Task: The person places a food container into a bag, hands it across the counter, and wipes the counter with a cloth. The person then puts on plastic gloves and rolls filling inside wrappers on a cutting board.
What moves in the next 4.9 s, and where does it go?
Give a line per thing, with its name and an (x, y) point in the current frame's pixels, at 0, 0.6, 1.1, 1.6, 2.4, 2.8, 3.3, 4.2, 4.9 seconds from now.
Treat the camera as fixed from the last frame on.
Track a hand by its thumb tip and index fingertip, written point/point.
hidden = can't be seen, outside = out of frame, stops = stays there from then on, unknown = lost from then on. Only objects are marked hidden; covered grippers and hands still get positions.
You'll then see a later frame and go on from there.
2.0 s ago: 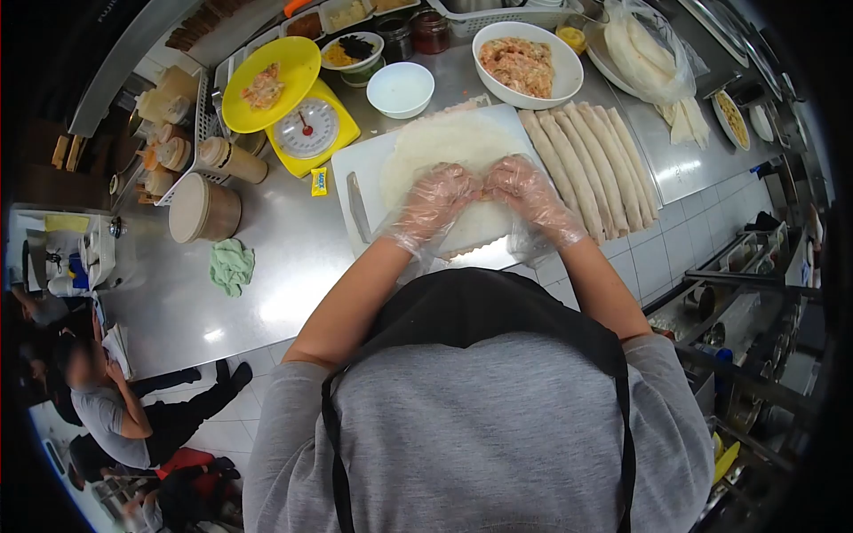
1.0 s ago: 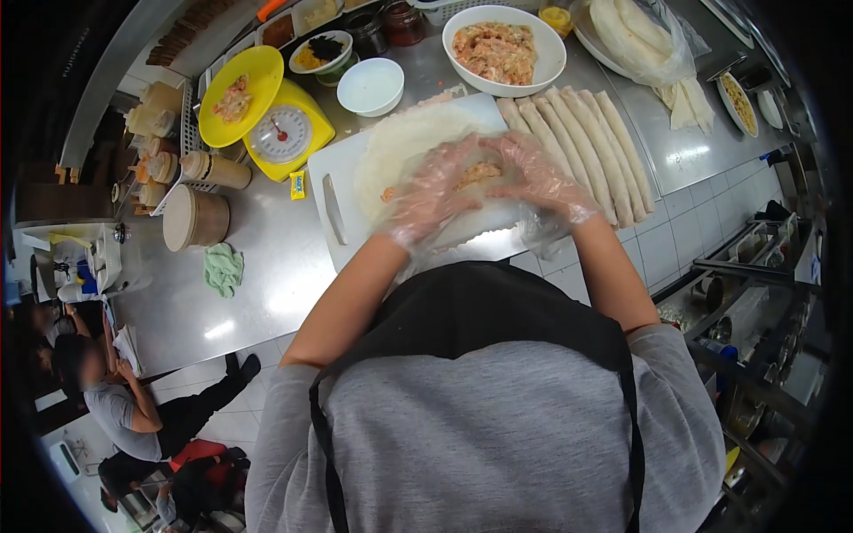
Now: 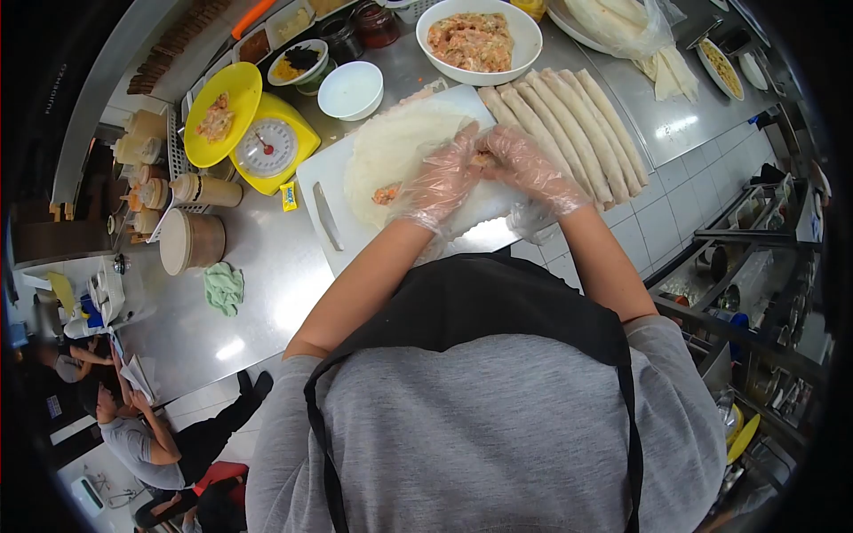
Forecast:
portion of minced meat filling: (460, 168) (435, 176) (436, 175) (422, 180) (416, 183) (392, 196) (393, 194) (427, 180) (433, 172)
left hand: (478, 170)/(472, 125) (436, 191)/(425, 137) (420, 191)/(419, 182) (392, 213)/(388, 182) (390, 208)/(374, 159) (373, 200)/(364, 172) (377, 216)/(357, 166) (421, 197)/(416, 157) (432, 189)/(414, 130)
right hand: (485, 173)/(481, 150) (467, 183)/(452, 160) (450, 184)/(443, 162) (452, 185)/(444, 160) (457, 185)/(448, 159) (407, 192)/(397, 183) (410, 201)/(400, 178) (444, 185)/(439, 170) (479, 155)/(477, 139)

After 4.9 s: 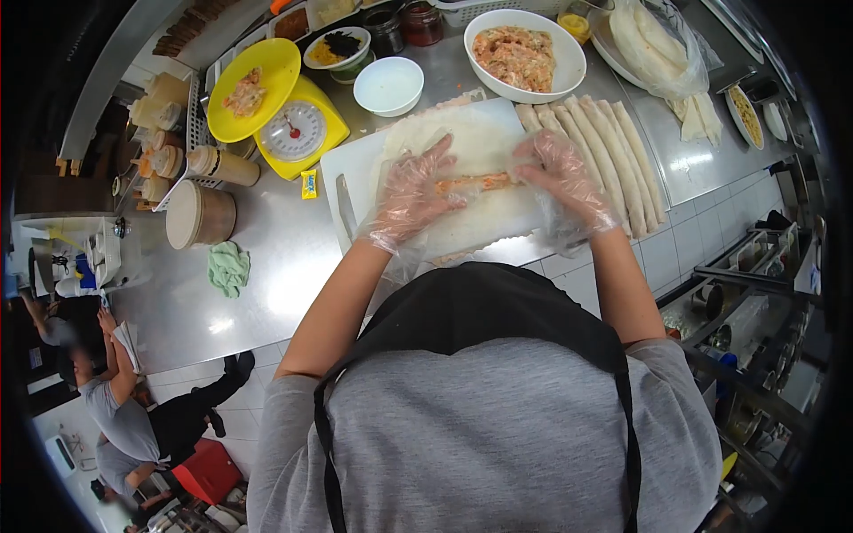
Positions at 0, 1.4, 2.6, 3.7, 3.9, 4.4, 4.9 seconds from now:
portion of minced meat filling: (467, 184) (471, 184) (467, 187) (428, 196) (427, 196) (445, 190) (460, 187)
left hand: (462, 200)/(453, 138) (463, 202)/(469, 140) (433, 214)/(432, 165) (407, 221)/(390, 163) (412, 208)/(406, 157) (410, 217)/(399, 161) (440, 206)/(446, 157)
right hand: (514, 174)/(514, 157) (523, 190)/(511, 167) (522, 193)/(513, 167) (451, 209)/(445, 187) (438, 206)/(435, 187) (493, 200)/(485, 175) (495, 197)/(490, 175)

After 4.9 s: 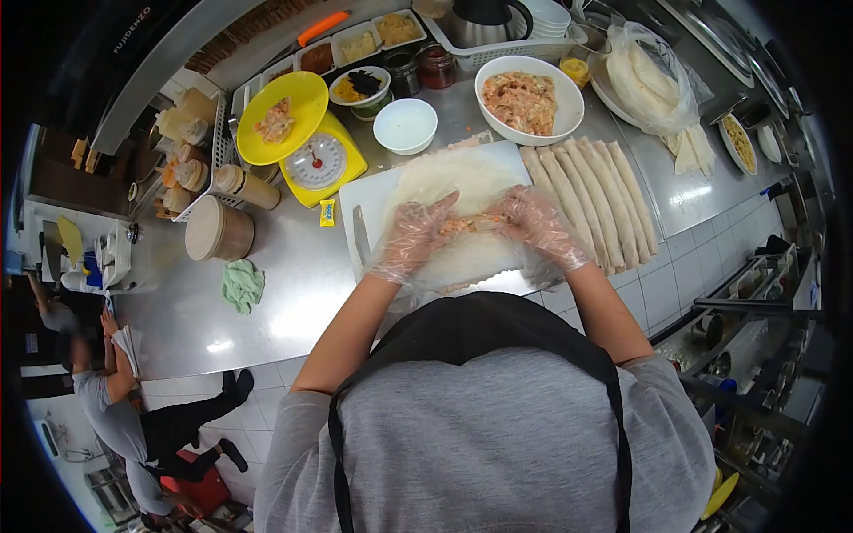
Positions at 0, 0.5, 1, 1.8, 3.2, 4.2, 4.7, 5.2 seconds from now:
left hand: (449, 240)/(456, 195) (446, 266)/(444, 225) (442, 268)/(447, 252) (437, 247)/(432, 207) (471, 225)/(477, 180) (426, 238)/(429, 190) (424, 237)/(429, 190) (410, 248)/(409, 202)
right hand: (499, 232)/(494, 212) (517, 232)/(510, 207) (521, 231)/(512, 207) (487, 213)/(493, 202) (513, 222)/(507, 194) (487, 224)/(480, 203) (483, 231)/(474, 207) (454, 238)/(447, 209)

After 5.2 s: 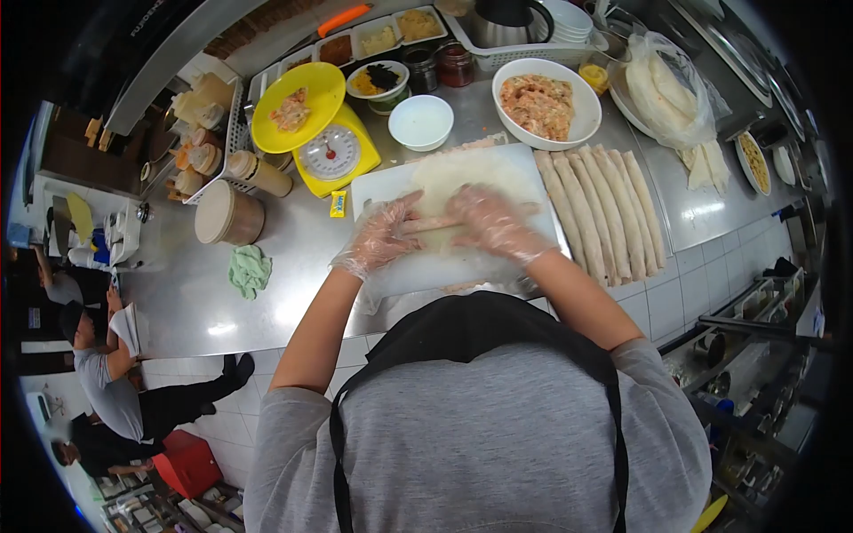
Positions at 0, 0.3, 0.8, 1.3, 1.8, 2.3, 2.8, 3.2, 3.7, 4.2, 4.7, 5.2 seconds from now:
round spring roll wrapper: (461, 209) (470, 207) (467, 204) (474, 209) (476, 209) (471, 211) (466, 226) (472, 226) (457, 229) (457, 228) (450, 228) (448, 226)
left hand: (418, 244)/(420, 199) (424, 247)/(428, 212) (502, 228)/(511, 179) (476, 234)/(489, 185) (443, 240)/(451, 198) (438, 238)/(447, 191) (445, 254)/(455, 212) (430, 253)/(440, 214) (413, 256)/(408, 219) (388, 243)/(384, 216) (379, 245)/(370, 214) (395, 241)/(394, 202)
right hand: (463, 238)/(458, 208) (511, 227)/(514, 202) (528, 227)/(525, 205) (530, 226)/(525, 209) (531, 231)/(526, 210) (459, 236)/(460, 214) (490, 254)/(490, 230) (521, 242)/(518, 224) (412, 151)/(424, 133) (418, 240)/(413, 216) (413, 226)/(415, 199) (418, 140)/(429, 130)

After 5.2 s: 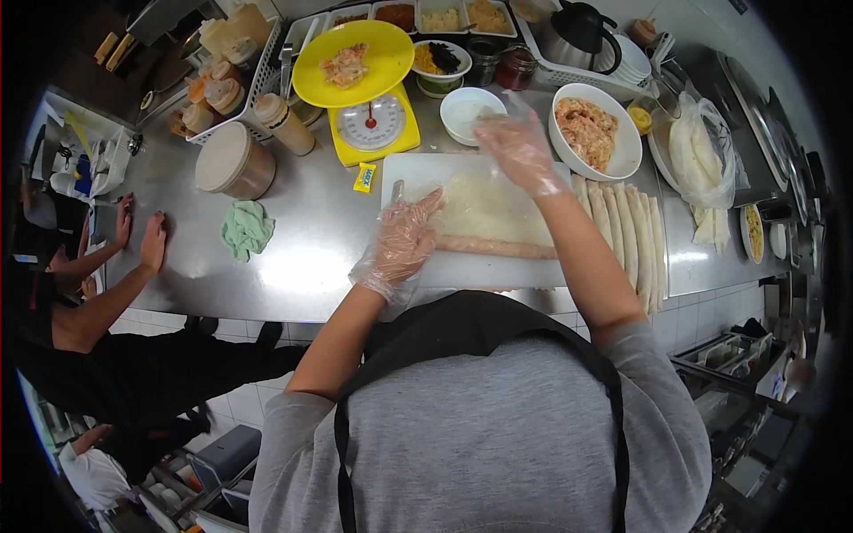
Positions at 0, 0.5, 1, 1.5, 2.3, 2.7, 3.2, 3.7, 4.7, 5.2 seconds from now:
round spring roll wrapper: (488, 231) (498, 236) (495, 231) (493, 231) (487, 233) (496, 236) (498, 237) (502, 226) (498, 215) (499, 211)
left hand: (428, 233)/(438, 192) (430, 229)/(442, 194) (431, 228)/(440, 194) (429, 226)/(437, 191) (428, 222)/(431, 190) (483, 263)/(508, 220) (442, 249)/(456, 208) (481, 260)/(500, 226) (453, 222)/(467, 205) (443, 218)/(462, 200)
right hand: (479, 136)/(486, 127) (465, 224)/(476, 186) (542, 214)/(553, 212) (492, 142)/(500, 139) (480, 205)/(488, 176) (499, 254)/(501, 232) (542, 260)/(543, 245) (522, 256)/(515, 229) (530, 233)/(530, 212) (541, 231)/(540, 210)

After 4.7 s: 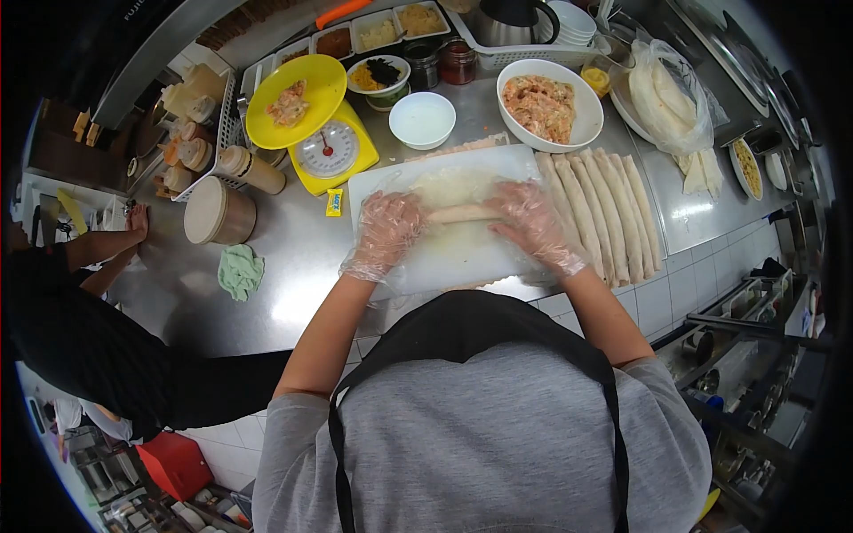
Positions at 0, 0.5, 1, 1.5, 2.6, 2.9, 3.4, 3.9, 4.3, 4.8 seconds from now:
round spring roll wrapper: (461, 211) (463, 206) (463, 197) (462, 185) (456, 185) (463, 209) (482, 209) (492, 177) (502, 199) (502, 198)
left hand: (421, 228)/(430, 208) (411, 226)/(425, 205) (426, 217)/(431, 201) (429, 203)/(434, 187) (443, 194)/(443, 180) (444, 220)/(445, 210) (473, 229)/(462, 174) (515, 200)/(502, 163) (528, 232)/(526, 191) (536, 221)/(526, 187)
right hand: (497, 221)/(492, 201) (511, 216)/(504, 196) (504, 203)/(498, 188) (492, 193)/(488, 178) (475, 192)/(468, 174) (482, 217)/(474, 203) (504, 225)/(498, 199) (526, 218)/(536, 176) (515, 218)/(517, 186) (521, 236)/(515, 206)

